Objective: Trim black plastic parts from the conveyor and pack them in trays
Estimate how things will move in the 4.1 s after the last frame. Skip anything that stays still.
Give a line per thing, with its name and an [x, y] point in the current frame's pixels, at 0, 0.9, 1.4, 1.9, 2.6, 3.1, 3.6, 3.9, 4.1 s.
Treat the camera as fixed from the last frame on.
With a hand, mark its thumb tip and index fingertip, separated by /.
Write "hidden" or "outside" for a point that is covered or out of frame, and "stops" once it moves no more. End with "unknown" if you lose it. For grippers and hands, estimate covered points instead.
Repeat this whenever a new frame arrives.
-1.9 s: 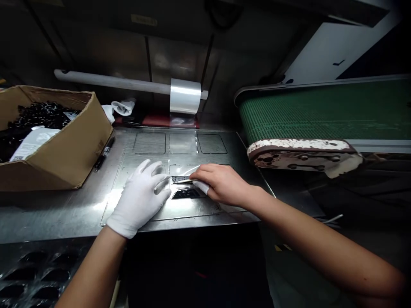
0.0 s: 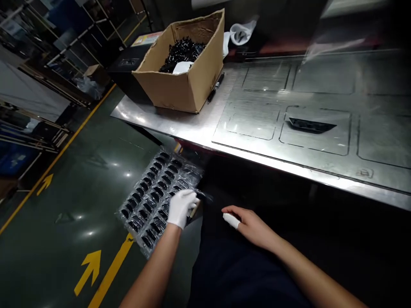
black trapezoid plastic part: [311, 126] [311, 126] [311, 126] [311, 126] [321, 127] [319, 157] stops
black trapezoid plastic part: hidden hidden hidden hidden hidden [381, 221] [340, 226] [334, 223] [329, 223]
clear plastic film strip: [328, 60] [328, 60] [328, 60] [328, 60] [339, 77] [342, 88] stops
left hand: [195, 190]/[194, 190] [232, 169]/[232, 162] unknown
right hand: [227, 217]/[221, 213] [312, 242]/[297, 229] unknown

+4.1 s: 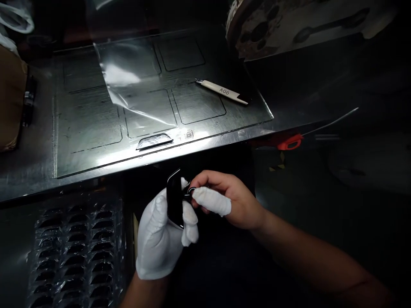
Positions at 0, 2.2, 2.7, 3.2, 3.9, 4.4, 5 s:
cream utility knife: [223, 92] [223, 92] [223, 92] [212, 97] [176, 210] [178, 206] [180, 214]
black trapezoid plastic part: [175, 198] hidden hidden [154, 214] [158, 230] [169, 224] [165, 221]

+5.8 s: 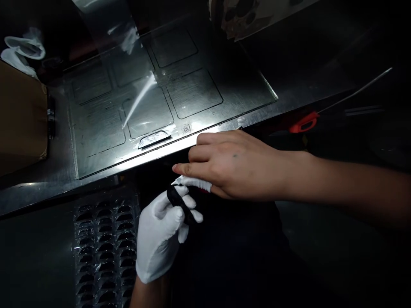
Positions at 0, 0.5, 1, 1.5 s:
cream utility knife: [180, 181] [173, 177] [168, 191] [176, 194]
black trapezoid plastic part: [180, 204] [175, 205] [165, 208] [163, 204]
left hand: [179, 204]/[184, 190] [169, 204]/[179, 190] [156, 209]/[161, 188] [158, 202]/[164, 183]
right hand: [195, 176]/[178, 169] [196, 173]/[185, 174] [191, 182]/[185, 187] [197, 186]/[193, 191]

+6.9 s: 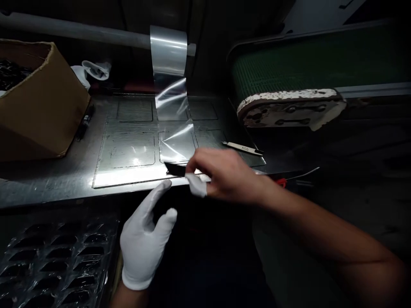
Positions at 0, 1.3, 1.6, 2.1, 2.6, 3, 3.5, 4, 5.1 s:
cream utility knife: [244, 148] [239, 149] [175, 157] [226, 158] [234, 146] [237, 149] stops
black trapezoid plastic part: [180, 168] [180, 168] [180, 168] [180, 168] [193, 184] [186, 230] [80, 237] [75, 230] hidden
black trapezoid plastic part: [177, 169] [177, 155] stops
left hand: [174, 210]/[166, 186] [165, 162]/[163, 152] [166, 163]/[166, 158] [166, 163]/[166, 156] [178, 180]/[189, 178] [182, 242]/[188, 227] [86, 232]/[84, 231] [81, 230]/[72, 230] [60, 281]/[46, 269]
right hand: [190, 180]/[188, 176] [241, 153]/[232, 147] [195, 160]/[177, 154] [249, 157]/[225, 153] [247, 157]/[241, 142] [193, 246]/[188, 246] [173, 241]/[166, 235] [194, 230]/[186, 223] [209, 236]/[199, 228]

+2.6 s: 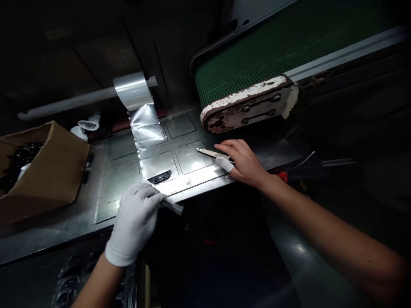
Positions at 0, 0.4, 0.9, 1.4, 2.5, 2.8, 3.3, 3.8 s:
black trapezoid plastic part: [171, 204] [174, 251] [102, 266] [99, 259] hidden hidden hidden hidden
left hand: [158, 204]/[169, 199] [176, 263]/[176, 248] [106, 260]/[105, 260] [104, 258]/[98, 259] [94, 307]/[84, 297] [98, 297]/[86, 286] [156, 182]/[163, 175] [148, 169]/[154, 159]
right hand: [224, 163]/[215, 150] [187, 266]/[186, 265] [177, 260]/[172, 255] [201, 245]/[194, 238] [219, 250]/[209, 241] [209, 242]/[199, 237] [214, 243]/[198, 236] [213, 238]/[200, 233]

